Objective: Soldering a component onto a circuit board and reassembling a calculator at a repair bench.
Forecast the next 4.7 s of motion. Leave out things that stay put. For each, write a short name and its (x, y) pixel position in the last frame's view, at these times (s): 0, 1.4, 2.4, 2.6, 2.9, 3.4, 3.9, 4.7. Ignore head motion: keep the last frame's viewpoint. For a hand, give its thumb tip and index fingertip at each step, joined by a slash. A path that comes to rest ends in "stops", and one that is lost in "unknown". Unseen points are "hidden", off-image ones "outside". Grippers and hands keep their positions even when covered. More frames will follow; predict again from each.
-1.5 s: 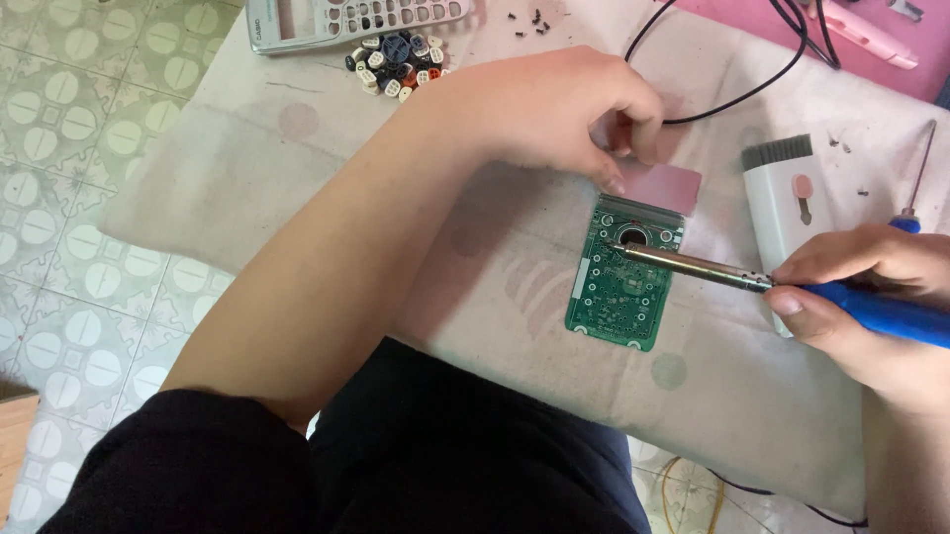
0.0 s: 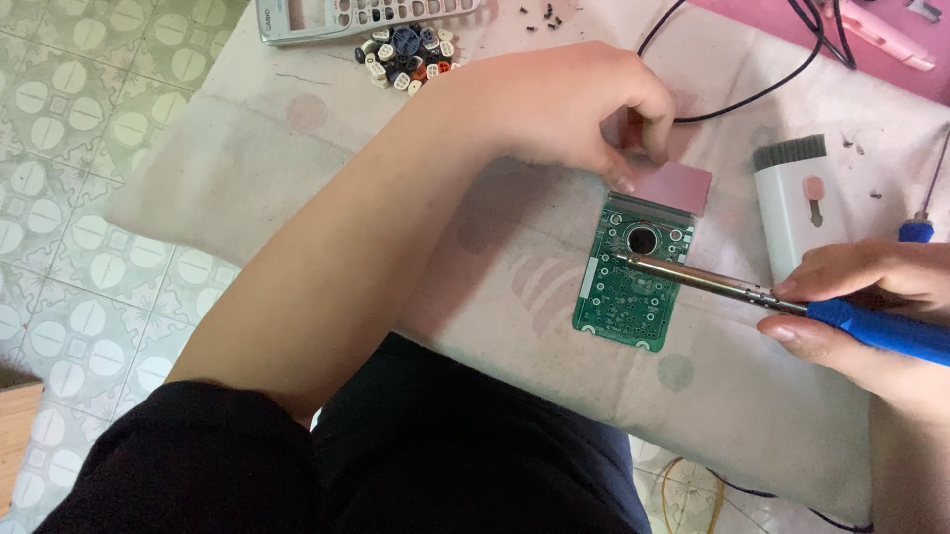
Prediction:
blue-handled soldering iron: (787, 306) (788, 333) (791, 335) (791, 335) (809, 334) (813, 332) (821, 329) (823, 334)
right hand: (763, 329)/(789, 289) (771, 385)/(783, 321) (784, 350)/(791, 333) (785, 349)/(796, 333) (801, 325)/(817, 337) (808, 319)/(827, 335) (819, 311)/(843, 333) (819, 318)/(841, 333)

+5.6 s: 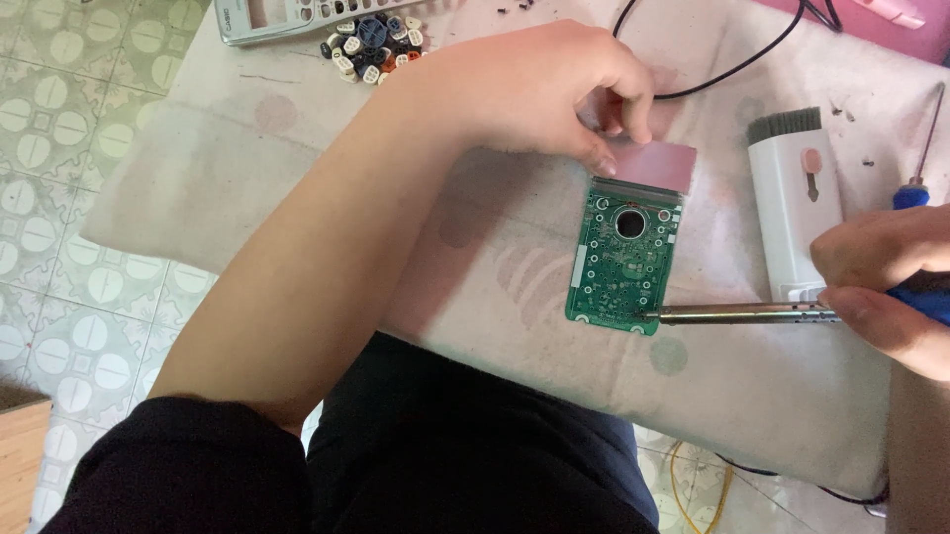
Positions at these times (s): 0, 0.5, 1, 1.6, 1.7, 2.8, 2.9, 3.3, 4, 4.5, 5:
blue-handled soldering iron: (828, 311) (827, 310) (827, 305) (820, 301) (823, 298) (832, 277) (837, 278) (838, 277) (855, 265) stops
right hand: (822, 297)/(851, 302) (817, 290)/(851, 303) (814, 283)/(843, 303) (817, 276)/(829, 295) (820, 271)/(823, 288) (832, 248)/(874, 294) (833, 253)/(857, 299) (834, 248)/(843, 284) (855, 234)/(898, 288) (878, 222)/(873, 256) (863, 232)/(881, 267)

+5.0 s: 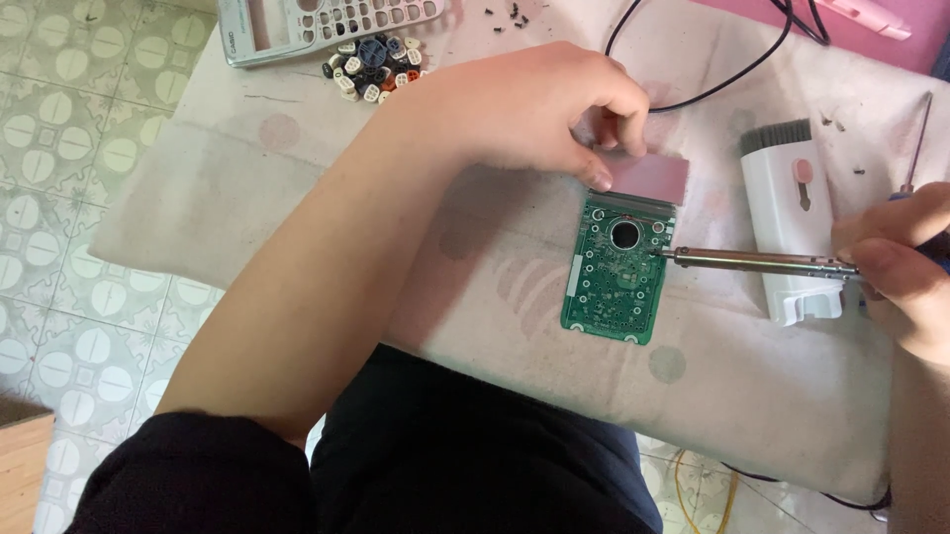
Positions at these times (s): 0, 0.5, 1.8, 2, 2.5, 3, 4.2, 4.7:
blue-handled soldering iron: (852, 270) (838, 279) (837, 281) (841, 284) (850, 287) (852, 291) (831, 300) (828, 301)
right hand: (855, 240)/(873, 274) (840, 248)/(852, 270) (843, 252)/(852, 286) (842, 256)/(837, 274) (850, 260)/(846, 274) (848, 264)/(859, 292) (831, 277)/(828, 292) (829, 272)/(825, 291)

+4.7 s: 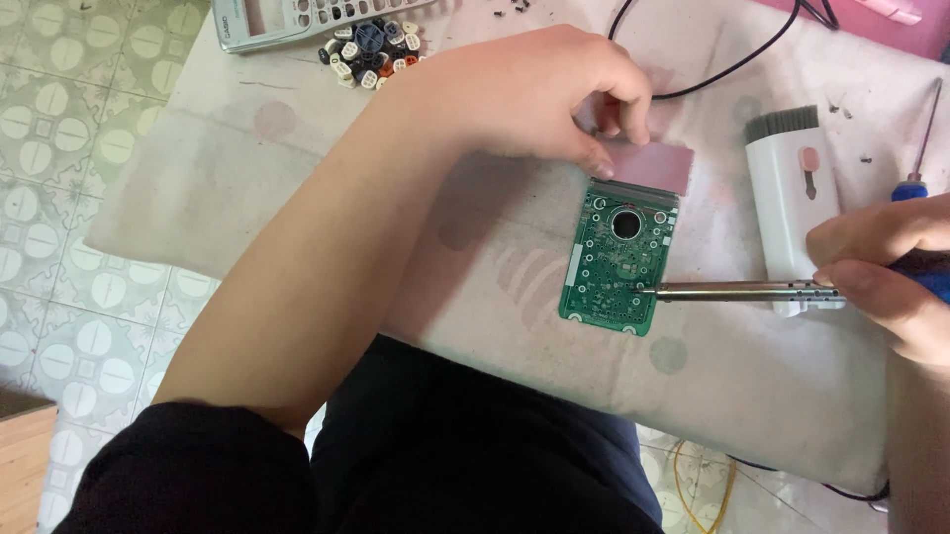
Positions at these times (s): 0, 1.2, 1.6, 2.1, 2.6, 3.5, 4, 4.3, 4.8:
blue-handled soldering iron: (831, 291) (823, 290) (819, 291) (815, 293) (810, 294) (885, 302) (857, 298) (872, 299) (859, 298)
left hand: (597, 169)/(616, 152) (599, 175)/(620, 153) (599, 172)/(622, 152) (601, 174)/(622, 152) (602, 175)/(623, 151) (618, 154)/(644, 128) (573, 330)/(572, 228) (579, 329)/(590, 242) (574, 321)/(579, 242)
right hand: (834, 262)/(829, 280) (822, 259)/(819, 284) (813, 263)/(825, 285) (806, 268)/(830, 290) (802, 275)/(826, 301) (815, 280)/(865, 311) (810, 274)/(846, 302) (808, 277)/(858, 306) (810, 274)/(854, 305)

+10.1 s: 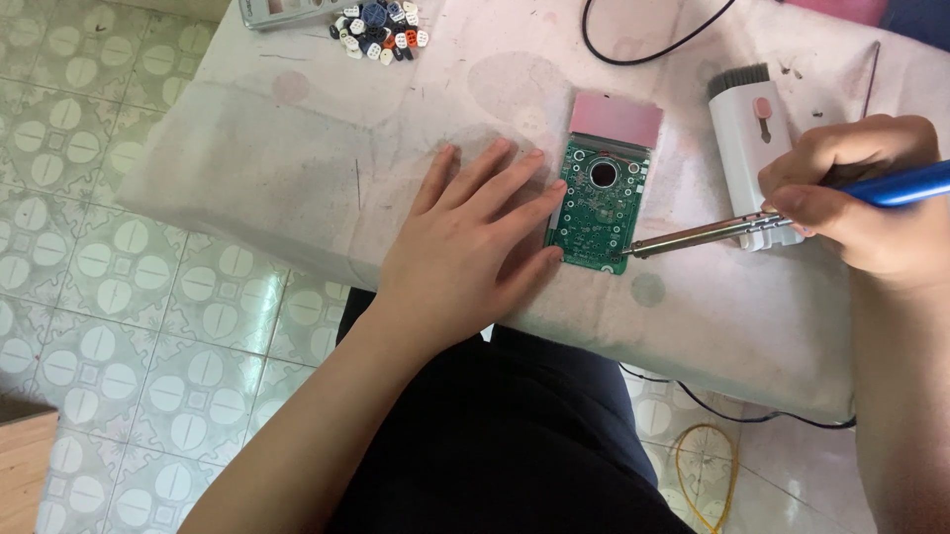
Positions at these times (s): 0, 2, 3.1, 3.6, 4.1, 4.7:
blue-handled soldering iron: (805, 211) outside hidden hidden hidden hidden
silver calculator front shell: (309, 7) (309, 7) (309, 7) (309, 7) outside outside
left hand: (558, 254)/(562, 191) (569, 257)/(578, 188) (579, 264)/(577, 184) (319, 23)/outside outside (264, 2)/outside
right hand: (772, 194)/(801, 218) outside unknown

